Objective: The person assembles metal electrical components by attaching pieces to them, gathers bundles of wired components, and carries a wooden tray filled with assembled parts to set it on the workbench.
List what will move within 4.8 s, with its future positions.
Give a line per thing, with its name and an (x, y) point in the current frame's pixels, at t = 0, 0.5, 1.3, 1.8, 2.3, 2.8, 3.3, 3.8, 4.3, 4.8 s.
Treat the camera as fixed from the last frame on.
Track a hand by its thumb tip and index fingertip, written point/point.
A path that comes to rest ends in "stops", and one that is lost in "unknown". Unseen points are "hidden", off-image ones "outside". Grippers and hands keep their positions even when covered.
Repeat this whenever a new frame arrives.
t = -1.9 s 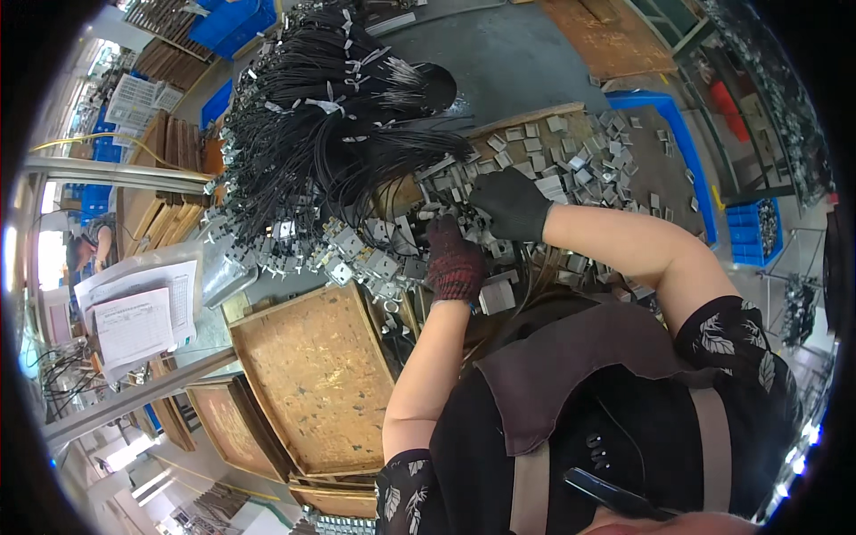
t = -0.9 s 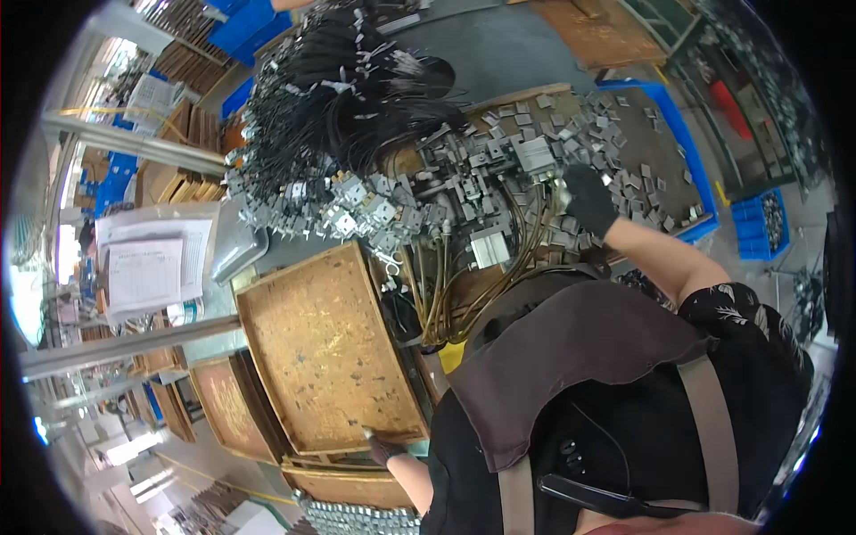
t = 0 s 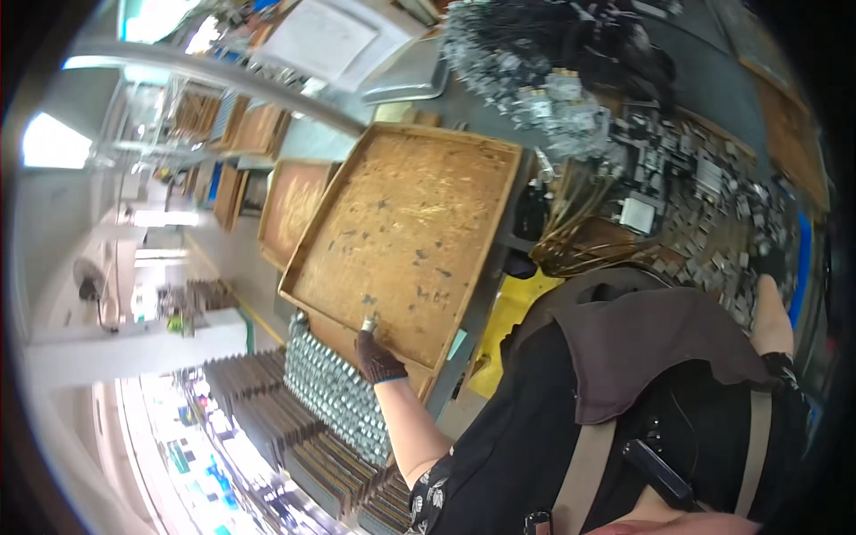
empty wooden tray: (399, 241) (282, 297) (299, 173) stops
large bundle of black cables with metal fittings: (568, 60) (568, 60) (568, 60) (568, 60) (549, 45) (536, 52) (541, 80) (527, 78) (488, 70) (528, 76)
left hand: (367, 323)/(371, 316) (298, 373)/(306, 354) (338, 120)/(364, 113) (674, 129)/(671, 122) (597, 34)/(585, 44) outside outside outside (505, 39)/(511, 36) (581, 10)/(566, 18)
right hand: (760, 239)/(769, 226) (773, 187)/(778, 175) (725, 172)/(729, 160) (677, 115)/(676, 112) (624, 68)/(611, 86) (599, 48)/(583, 55) (599, 52)/(592, 59) (589, 65)/(585, 79) (583, 50)/(567, 59) (596, 52)/(582, 43)

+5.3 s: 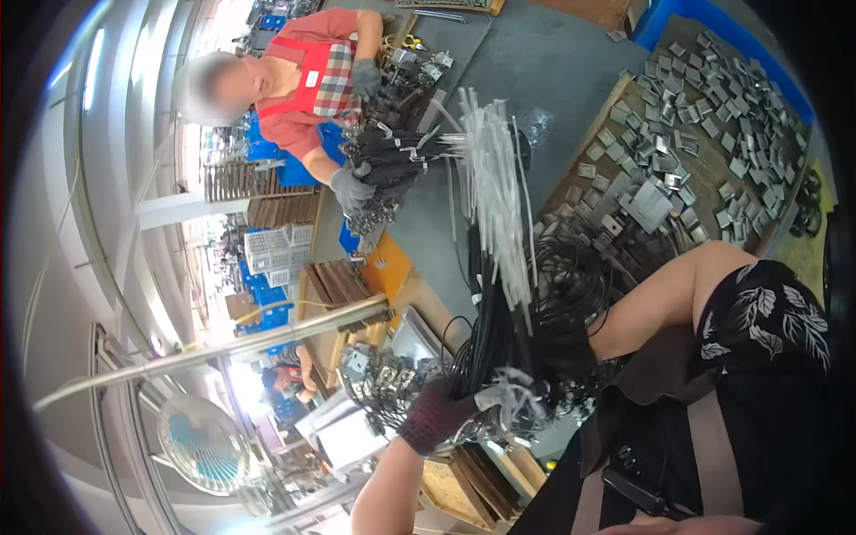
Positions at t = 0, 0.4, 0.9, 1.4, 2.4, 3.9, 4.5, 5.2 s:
large bundle of black cables with metal fittings: (506, 354) (507, 421) (525, 454) (700, 353) hidden hidden hidden hidden
left hand: (491, 398)/(481, 397) (509, 489)/(497, 468) outside/(515, 506) (619, 488)/(616, 443) unknown
right hand: (516, 359)/(506, 372) (567, 435)/(558, 439) (701, 397)/(685, 388) unknown

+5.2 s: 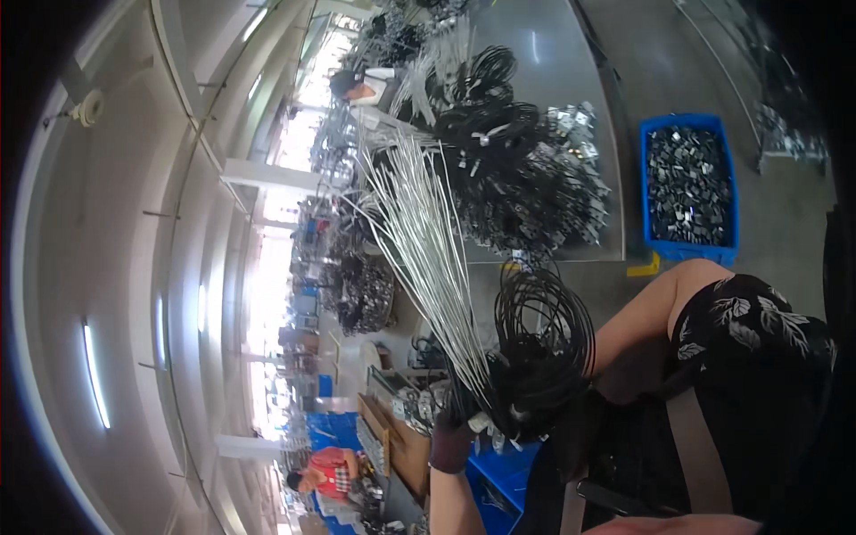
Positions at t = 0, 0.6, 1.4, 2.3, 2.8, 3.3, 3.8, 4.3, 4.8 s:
large bundle of black cables with metal fittings: (502, 381) (524, 216) (535, 180) (539, 171) (560, 161) hidden hidden hidden hidden
left hand: (482, 412)/(475, 389) (487, 222)/(488, 203) (479, 132)/(491, 139) (599, 247)/(585, 222) (639, 276)/(608, 263) (734, 472)/(747, 463) (699, 507)/(709, 523) (676, 526)/outside outside
right hand: (543, 407)/(519, 418) (521, 248)/(501, 230) (541, 173)/(540, 145) (550, 158)/(546, 123) (563, 106)/(546, 94) (596, 270)/(592, 272) (671, 322)/(657, 314) (737, 239)/(733, 230) (740, 404)/(738, 384)

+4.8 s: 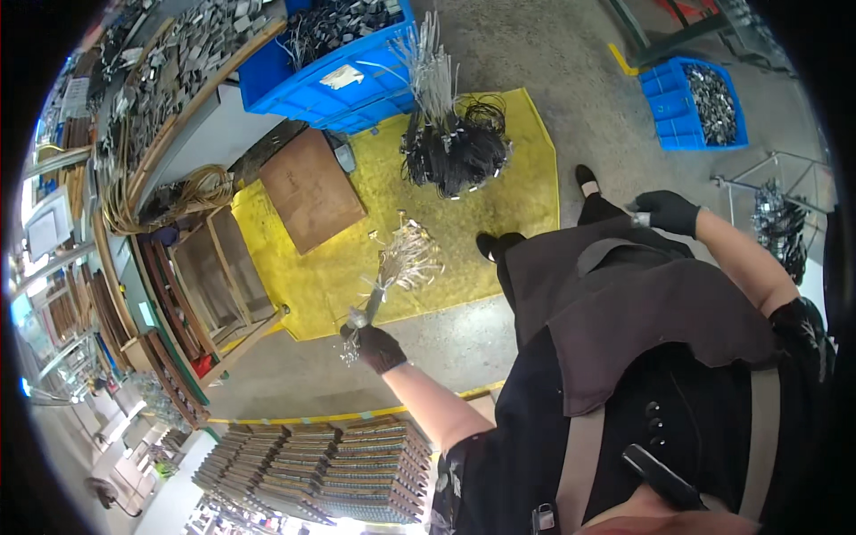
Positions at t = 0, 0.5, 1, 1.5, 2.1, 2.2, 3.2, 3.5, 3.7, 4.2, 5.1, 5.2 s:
small bundle of silver wires with brass ends: (395, 270) (626, 132) (770, 125) (719, 134) (736, 131) (736, 131) (736, 131) (736, 131) (736, 131) hidden hidden hidden
bundle of coiled black cables with silver tips: (449, 138) (449, 138) (449, 138) (449, 138) (449, 138) (449, 138) (481, 140) (475, 164) (481, 173) (475, 165) (392, 257) (391, 281)
left hand: (352, 292)/(352, 291) (644, 95)/(600, 57) (495, 129)/(478, 115) (465, 281)/(448, 279) (483, 269)/(468, 265) (484, 269)/(471, 265) (467, 174)/(448, 144) (472, 219)/(463, 210) (479, 250)/(476, 238) (439, 246)/(437, 234) (307, 318)/(298, 276) (298, 340)/(280, 291)
right hand: (647, 227)/(644, 213) (471, 178)/(447, 135) (744, 103)/(736, 99) (735, 120)/(732, 126) (644, 158)/(641, 156) (628, 164)/(625, 159) (495, 147)/(471, 135) (507, 215)/(468, 207) (521, 250)/(481, 244) (502, 240)/(467, 239) (336, 409)/(314, 392) (280, 478)/(259, 451)

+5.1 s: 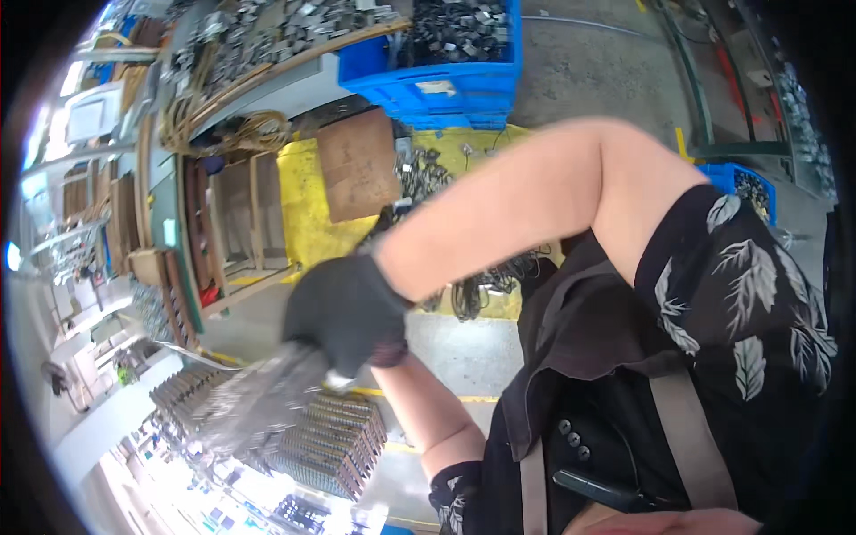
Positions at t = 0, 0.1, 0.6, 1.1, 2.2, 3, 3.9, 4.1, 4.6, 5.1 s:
bundle of coiled black cables with silver tips: (421, 254) (418, 273) (353, 104) (299, 7) hidden outside outside outside outside outside
left hand: (322, 284)/(323, 244) (312, 302)/(305, 254) (408, 306)/(270, 297) (339, 57)/(251, 34) unknown
right hand: (337, 369)/(320, 350) (274, 415)/(260, 387) unknown

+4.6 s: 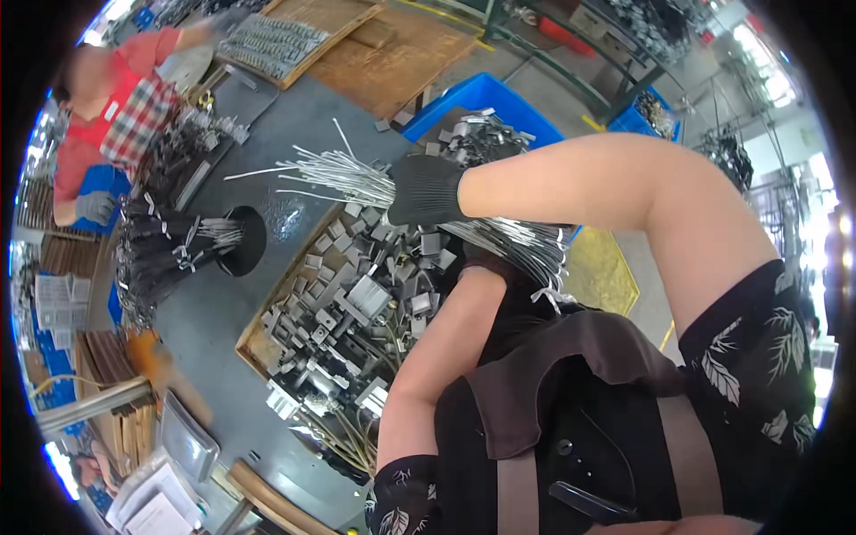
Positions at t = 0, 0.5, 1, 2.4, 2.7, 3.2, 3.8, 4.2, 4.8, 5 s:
bundle of coiled black cables with silver tips: (528, 281) (526, 272) (536, 287) (417, 226) (361, 212) (372, 204) (372, 210) (388, 210) (375, 214) (352, 237)
left hand: (545, 201)/(525, 166) (534, 231)/(523, 196) (488, 145)/(510, 129) (92, 249)/(81, 221) (219, 262)/(202, 242) (226, 286)/(195, 252) (265, 204)/(254, 195) (292, 210)/(273, 198) (288, 231)/(277, 220) (282, 242)/(266, 228)
right hand: (399, 220)/(399, 205) (399, 203)/(401, 186) (443, 195)/(430, 184) (327, 171)/(222, 119) (297, 217)/(253, 195) (319, 185)/(282, 158) (328, 187)/(287, 164) (339, 196)/(292, 175) (306, 210)/(300, 204) (283, 234)/(284, 226)

